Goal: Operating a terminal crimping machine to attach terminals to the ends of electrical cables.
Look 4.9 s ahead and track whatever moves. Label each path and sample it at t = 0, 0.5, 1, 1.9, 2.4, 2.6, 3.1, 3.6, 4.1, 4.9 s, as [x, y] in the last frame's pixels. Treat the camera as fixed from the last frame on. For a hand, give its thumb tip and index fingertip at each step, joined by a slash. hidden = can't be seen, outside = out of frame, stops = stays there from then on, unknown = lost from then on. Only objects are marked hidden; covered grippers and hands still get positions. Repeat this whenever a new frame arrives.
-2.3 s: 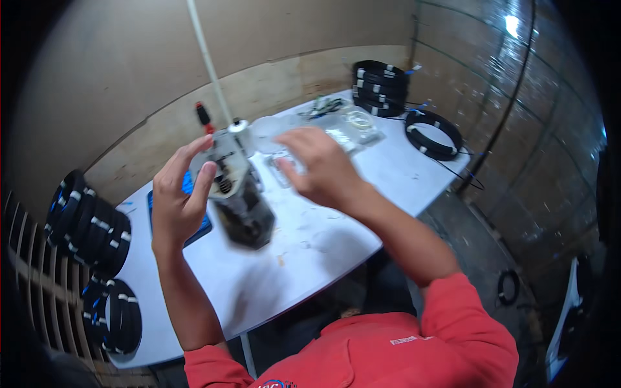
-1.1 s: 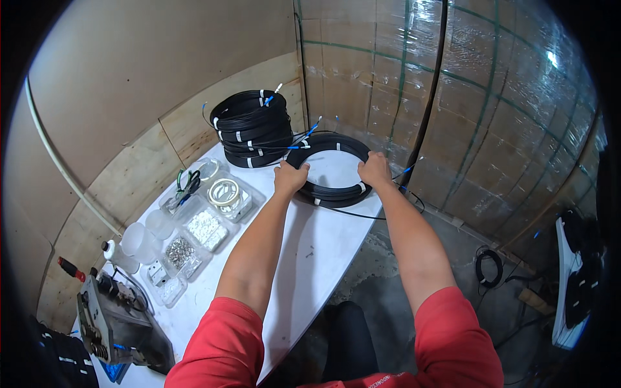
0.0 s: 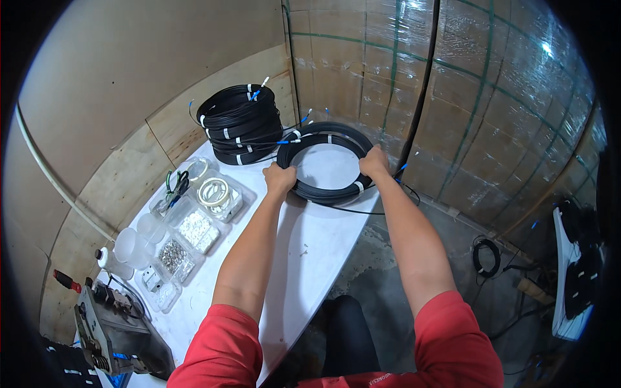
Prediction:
black cable coil with white tape and blue connectors: [326, 162] [350, 179] [334, 176] [249, 271] [232, 262] [211, 243] [213, 225] [220, 236] [222, 237] [229, 238]
left hand: [292, 168]/[280, 167] [310, 177]/[301, 164] [293, 200]/[285, 199] [184, 248]/[180, 230] [158, 224]/[150, 196] [130, 213]/[133, 190] [130, 202]/[145, 197] [141, 207]/[158, 208] [141, 223]/[142, 203] [161, 240]/[143, 207]
right hand: [363, 162]/[375, 150] [390, 177]/[392, 185] [371, 201]/[368, 214] [204, 211]/[159, 158] [213, 197]/[205, 168] [222, 185]/[231, 157] [258, 178]/[261, 150] [253, 200]/[273, 155] [279, 196]/[290, 166] [300, 181]/[293, 174]

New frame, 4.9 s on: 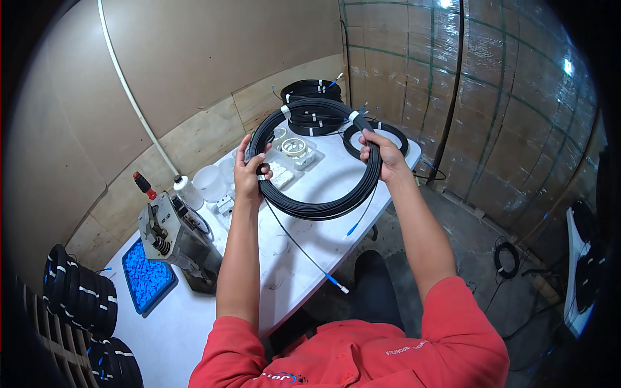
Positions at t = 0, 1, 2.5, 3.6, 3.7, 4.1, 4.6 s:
black cable coil with white tape and blue connectors: [314, 159] [330, 98] [322, 179] [328, 209] stops
left hand: [262, 155]/[248, 136] [338, 96]/[342, 97] [277, 176]/[277, 179] [293, 208]/[283, 206] [290, 210]/[280, 205] [291, 208]/[282, 196] [286, 207]/[282, 198]
right hand: [365, 128]/[359, 128] [324, 136]/[346, 107] [355, 156]/[359, 140] [361, 193]/[365, 187] [360, 191]/[362, 183] [361, 188]/[360, 175] [361, 187]/[359, 178]

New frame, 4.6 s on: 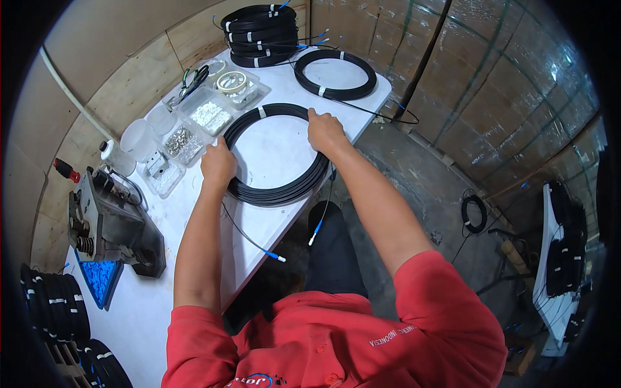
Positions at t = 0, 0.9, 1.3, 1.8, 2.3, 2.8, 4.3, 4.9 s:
black cable coil with white tape and blue connectors: [275, 154] [277, 157] [275, 157] [277, 153] [273, 148] [264, 156] [244, 168] [242, 172]
left hand: [226, 155]/[221, 144] [231, 157]/[219, 153] [231, 154]/[220, 151] [227, 148]/[218, 154] [207, 196]/[210, 196] [186, 215]/[184, 213] [148, 263]/[148, 259] [149, 260]/[147, 255]
right hand: [317, 126]/[315, 115] [230, 145]/[220, 136] [269, 117]/[259, 109] [313, 126]/[308, 106] [316, 124]/[317, 106] [193, 211]/[178, 203] [174, 238]/[158, 242] [171, 239]/[155, 242]

